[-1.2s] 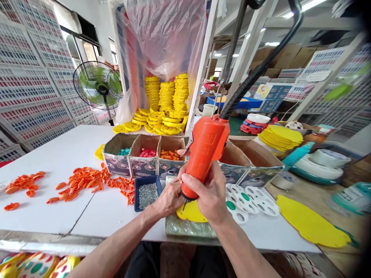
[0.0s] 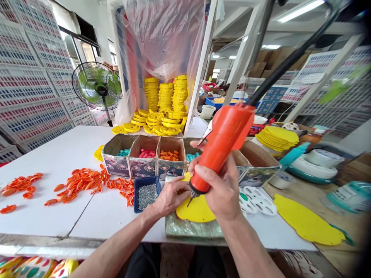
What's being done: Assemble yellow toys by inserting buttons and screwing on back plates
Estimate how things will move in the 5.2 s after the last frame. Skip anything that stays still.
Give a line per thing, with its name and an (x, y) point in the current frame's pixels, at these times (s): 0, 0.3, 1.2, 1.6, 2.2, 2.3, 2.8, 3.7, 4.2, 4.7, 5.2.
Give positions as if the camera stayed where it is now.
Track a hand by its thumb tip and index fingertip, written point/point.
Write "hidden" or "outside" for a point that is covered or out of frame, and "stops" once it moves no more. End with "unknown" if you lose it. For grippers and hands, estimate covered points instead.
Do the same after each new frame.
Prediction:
orange electric screwdriver: (219, 147) (246, 125) (227, 137) (225, 139) (222, 139) (222, 138) (234, 122) (193, 136) stops
left hand: (191, 192)/(193, 196) (196, 195)/(193, 197) (196, 198)/(192, 201) (195, 198)/(188, 203) (195, 196)/(191, 201) (195, 196)/(192, 200) (175, 190)/(175, 192) (181, 200)/(180, 180) (181, 200)/(177, 187) (181, 201)/(177, 189) (181, 200)/(179, 184)
right hand: (197, 166)/(205, 145) (210, 144)/(223, 123) (198, 153)/(205, 138) (197, 154)/(205, 141) (196, 154)/(204, 137) (197, 153)/(206, 135) (202, 143)/(214, 123) (181, 149)/(191, 137) (181, 150)/(189, 138) stops

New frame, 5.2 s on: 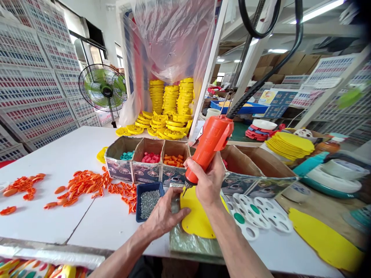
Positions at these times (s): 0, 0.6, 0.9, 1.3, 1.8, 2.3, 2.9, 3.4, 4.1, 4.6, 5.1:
orange electric screwdriver: (209, 148) (205, 151) (202, 152) (260, 123) (226, 106) stops
yellow toy with buttons and back plate: (198, 214) (199, 214) (199, 214) (208, 210) (190, 192) (188, 225) (133, 274) outside outside outside outside
left hand: (188, 211)/(185, 194) (188, 211)/(186, 193) (188, 211)/(186, 193) (213, 252)/(203, 201) (177, 204)/(173, 193) (157, 229)/(159, 214) (113, 249)/(123, 233) outside/(109, 227) outside/(101, 241) outside/(109, 248) outside
right hand: (189, 160)/(198, 144) (186, 165)/(193, 151) (184, 165)/(190, 151) (223, 144)/(233, 121) (241, 161)/(231, 151) (203, 213)/(189, 192) (153, 256)/(163, 214) (146, 263)/(160, 227) outside/(159, 240) outside/(173, 247) outside

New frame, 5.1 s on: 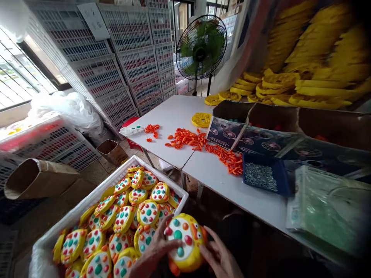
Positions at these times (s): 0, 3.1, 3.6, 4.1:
yellow toy front shell with holes: (201, 120) (201, 113) (188, 109) (279, 203)
left hand: (180, 241)/(174, 216) (204, 117)/(202, 114) (180, 109)/(178, 112) (239, 183)/(238, 180)

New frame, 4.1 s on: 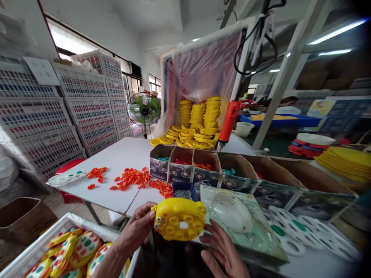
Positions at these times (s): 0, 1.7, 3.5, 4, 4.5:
yellow toy front shell with holes: (179, 219) outside outside outside outside
off-white wiping cloth: hidden outside hidden (275, 262) (271, 267)
left hand: (156, 212)/(159, 210) outside outside unknown
right hand: (207, 246)/(210, 220) outside unknown

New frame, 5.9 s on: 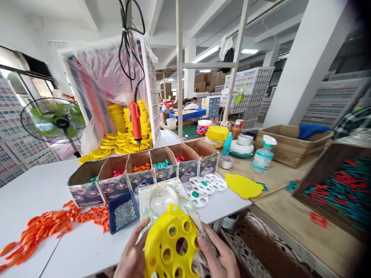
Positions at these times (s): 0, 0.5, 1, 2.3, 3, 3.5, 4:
yellow toy front shell with holes: (173, 246) (173, 241) (174, 237) (179, 241) (184, 260) (177, 274) outside
off-white wiping cloth: (201, 247) (174, 222) (200, 229) (203, 224) (270, 265) (251, 272) outside
right hand: (200, 237)/(196, 222) (184, 233)/(174, 217) (198, 239)/(198, 221) (199, 233)/(194, 212) (267, 260)/(262, 246) outside outside

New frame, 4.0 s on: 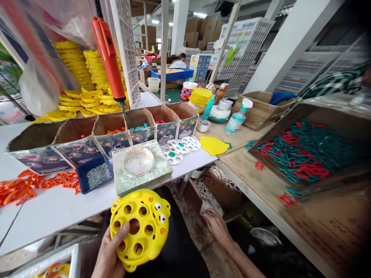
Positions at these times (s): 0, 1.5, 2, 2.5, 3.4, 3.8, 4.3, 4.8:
yellow toy front shell with holes: (140, 228) hidden (152, 235) (155, 235) (139, 253) (117, 257) (55, 273) outside
off-white wiping cloth: (208, 208) (213, 199) (209, 220) (205, 215) hidden hidden hidden hidden
right hand: (203, 215)/(203, 212) (229, 199)/(228, 201) (219, 201)/(219, 202) unknown

